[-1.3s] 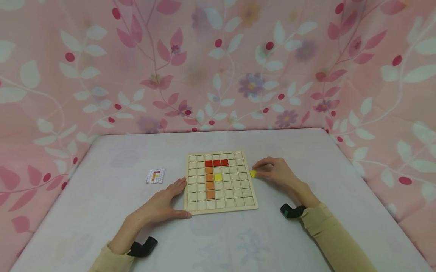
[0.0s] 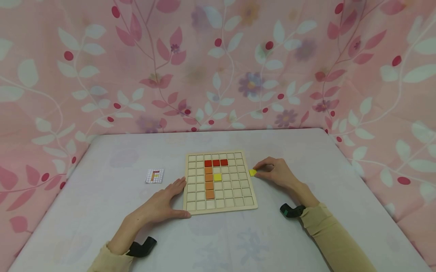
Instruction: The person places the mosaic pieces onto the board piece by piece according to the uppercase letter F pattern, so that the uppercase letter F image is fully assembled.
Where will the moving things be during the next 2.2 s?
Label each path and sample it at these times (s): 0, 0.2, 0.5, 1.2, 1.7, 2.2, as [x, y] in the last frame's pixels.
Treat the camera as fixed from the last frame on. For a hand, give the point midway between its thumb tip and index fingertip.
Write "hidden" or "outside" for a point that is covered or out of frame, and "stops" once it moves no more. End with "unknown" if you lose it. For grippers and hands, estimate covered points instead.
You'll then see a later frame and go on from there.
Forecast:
yellow square mosaic tile: [253, 172] [253, 172] [253, 166] [232, 173] [225, 175] [226, 177]
right hand: [254, 173] [254, 173] [255, 166] [232, 173] [226, 176] [226, 177]

